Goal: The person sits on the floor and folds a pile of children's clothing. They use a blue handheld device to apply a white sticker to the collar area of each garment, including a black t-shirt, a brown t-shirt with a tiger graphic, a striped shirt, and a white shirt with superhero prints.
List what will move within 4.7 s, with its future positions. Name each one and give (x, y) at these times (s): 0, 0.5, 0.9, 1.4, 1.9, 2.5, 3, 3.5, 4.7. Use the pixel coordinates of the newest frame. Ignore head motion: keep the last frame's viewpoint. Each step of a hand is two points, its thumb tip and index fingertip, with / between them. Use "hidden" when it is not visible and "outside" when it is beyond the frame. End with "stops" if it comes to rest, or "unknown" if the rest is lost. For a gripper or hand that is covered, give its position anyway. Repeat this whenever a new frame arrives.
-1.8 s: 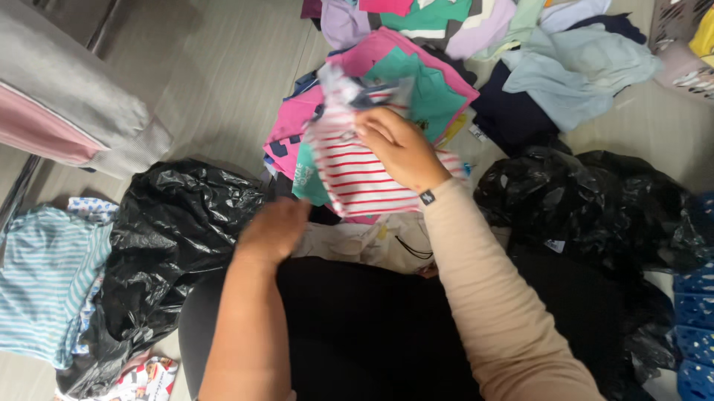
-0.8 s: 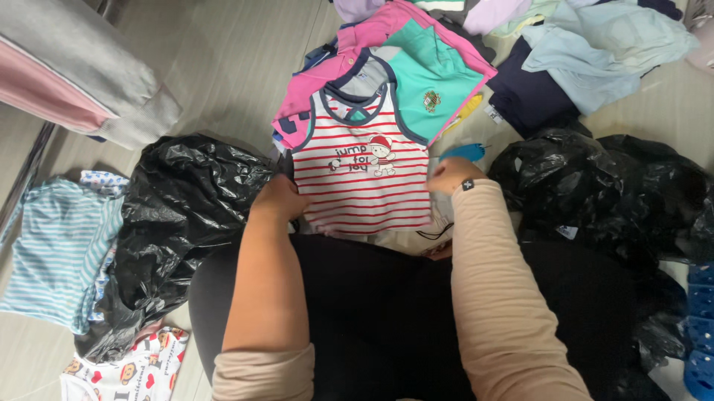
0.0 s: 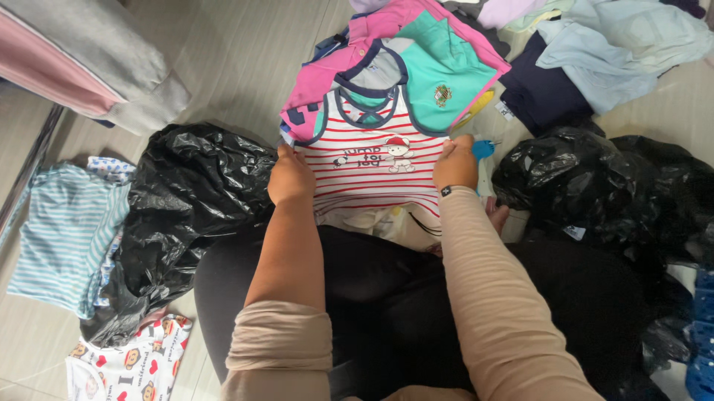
small black plastic bag: hidden hidden (664, 331) (664, 331) (664, 331) (664, 331) (655, 311) (643, 313) (618, 302)
left hand: (302, 156)/(289, 155) (376, 203)/(368, 148) (372, 217)/(366, 159) (337, 276)/(354, 234) (324, 220)/(305, 225) (363, 235)/(325, 231) (325, 219)/(294, 220) (307, 219)/(278, 220) (321, 209)/(300, 201)
right hand: (451, 141)/(455, 144) (385, 175)/(387, 151) (386, 200)/(386, 175) (443, 260)/(442, 255) (517, 383)/(507, 369) (593, 301)/(612, 281) (574, 298)/(584, 286) (696, 319)/(692, 312) (594, 328)/(605, 326)

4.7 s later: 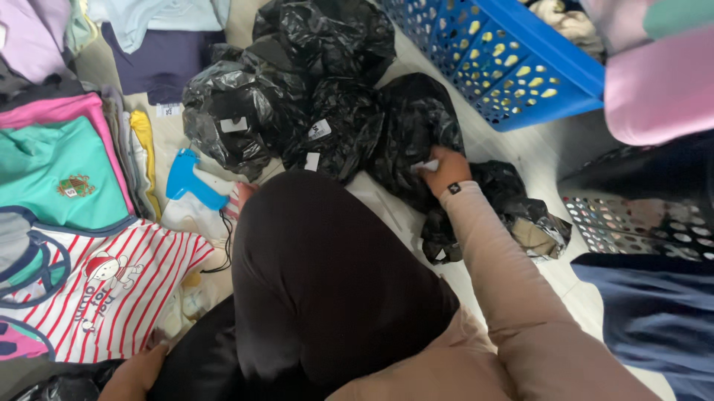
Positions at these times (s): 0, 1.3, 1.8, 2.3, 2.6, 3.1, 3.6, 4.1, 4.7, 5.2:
red and white striped tank top: (109, 290) (109, 290) (109, 290) (109, 290) (109, 290) (109, 290) (130, 280) (97, 321) (90, 348) (65, 367)
blue tagging gun: (187, 178) (187, 178) (182, 181) (102, 318) (53, 367) (78, 340) (112, 228) (87, 274) (51, 367) (17, 386)
small white label: (426, 166) (73, 326) (48, 328) (47, 342) (28, 358) (32, 348) (63, 226) (39, 286) (16, 336) outside
small black plastic bag: (413, 134) (387, 166) hidden hidden hidden hidden hidden hidden hidden hidden
left hand: (169, 338)/(157, 346) (88, 322)/(64, 327) (58, 329)/(45, 334) (31, 342)/(30, 344) (10, 357)/(14, 360) (21, 360)/(26, 359) (43, 290)/(17, 281) (9, 327)/outside outside outside
right hand: (421, 169)/(428, 157) (157, 196)/(163, 176) (190, 214)/(211, 172) (88, 340)/(90, 326) (69, 385)/(78, 372) (90, 361)/(95, 352) (112, 244)/(111, 240) (89, 288)/(96, 291) (79, 383)/(82, 378) (43, 397)/(60, 397)

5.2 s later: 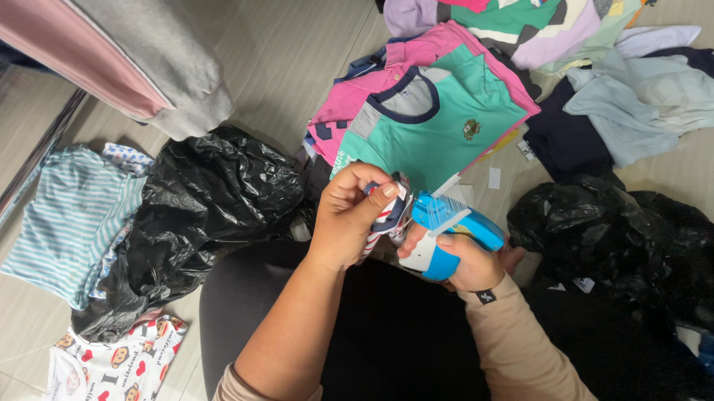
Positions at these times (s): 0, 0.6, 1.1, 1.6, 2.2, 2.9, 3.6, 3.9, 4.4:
red and white striped tank top: (388, 212) (385, 233) (393, 215) (396, 232) (380, 230) (403, 251) (381, 167) (383, 169) (398, 254)
blue tagging gun: (452, 228) (446, 232) (444, 226) (445, 224) (427, 231) (501, 203) stops
small white label: (408, 196) (408, 211) (409, 185) (407, 191) (361, 186) hidden hidden hidden hidden
left hand: (396, 189)/(388, 173) (404, 205)/(398, 202) (398, 195)/(406, 187) (400, 186)/(402, 187) (339, 165)/(345, 165) (434, 222)/(432, 229) (353, 185)/(325, 178) (327, 177)/(316, 170) (331, 185)/(321, 176)
right hand: (437, 245)/(410, 243) (440, 244)/(410, 252) (431, 231)/(428, 230) (427, 230)/(413, 231) (417, 225)/(427, 219) (400, 254)/(397, 219) (433, 171)/(447, 168) (459, 169)/(461, 161) (442, 216)/(430, 190)

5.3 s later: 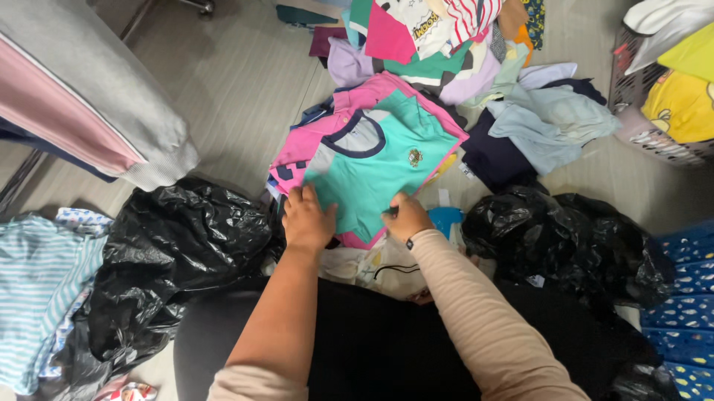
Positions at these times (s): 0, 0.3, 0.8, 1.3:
teal t-shirt with navy collar: (374, 165) (374, 164) (378, 157) (378, 184)
left hand: (333, 207)/(310, 189) (321, 189)/(306, 186) (395, 235)/(406, 227) (431, 301)/(444, 298)
right hand: (386, 216)/(392, 207) (376, 221)/(384, 219) (385, 191)/(407, 169) (406, 215)/(410, 214)

